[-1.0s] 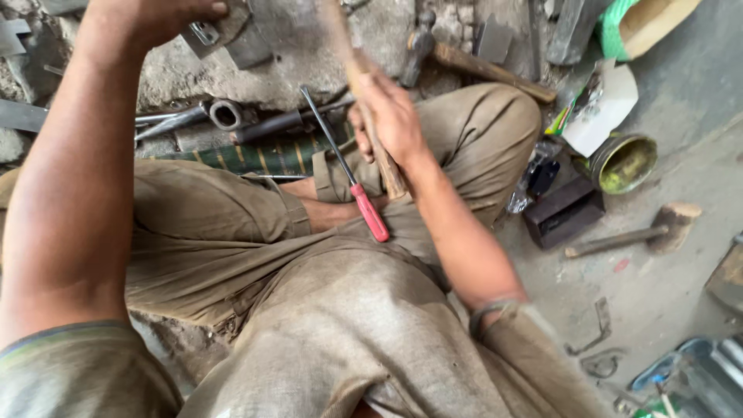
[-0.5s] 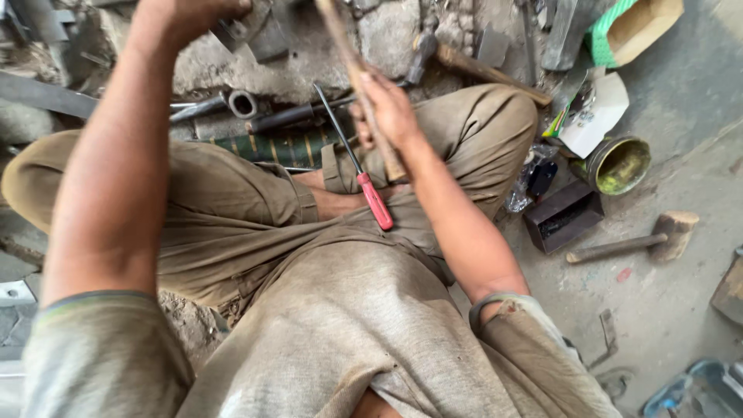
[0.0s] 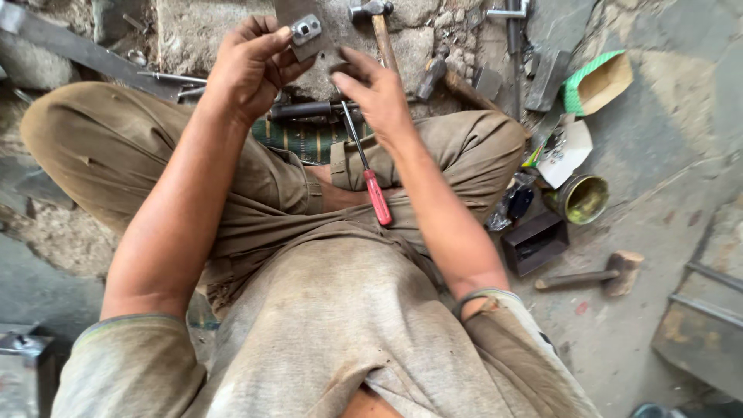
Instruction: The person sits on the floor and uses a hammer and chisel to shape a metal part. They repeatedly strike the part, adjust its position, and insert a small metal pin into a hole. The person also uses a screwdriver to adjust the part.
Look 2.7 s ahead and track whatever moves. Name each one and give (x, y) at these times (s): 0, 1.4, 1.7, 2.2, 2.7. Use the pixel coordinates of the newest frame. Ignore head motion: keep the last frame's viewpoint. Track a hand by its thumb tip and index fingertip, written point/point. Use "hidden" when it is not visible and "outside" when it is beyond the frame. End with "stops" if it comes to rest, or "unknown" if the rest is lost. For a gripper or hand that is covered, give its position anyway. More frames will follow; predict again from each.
ball-peen hammer with long wooden handle: (384, 49) (384, 49) (384, 49) (395, 67) (351, 68)
flat metal plate with fitting: (302, 29) (258, 24) (278, 36) (269, 36) (260, 37)
left hand: (283, 29)/(280, 24) (241, 1)/(252, 1) (271, 21)/(279, 24) (272, 21)/(253, 24) (269, 21)/(253, 32)
right hand: (341, 81)/(344, 53) (291, 29)/outside (353, 42)/outside (395, 120)/(407, 83) (379, 128)/(384, 99)

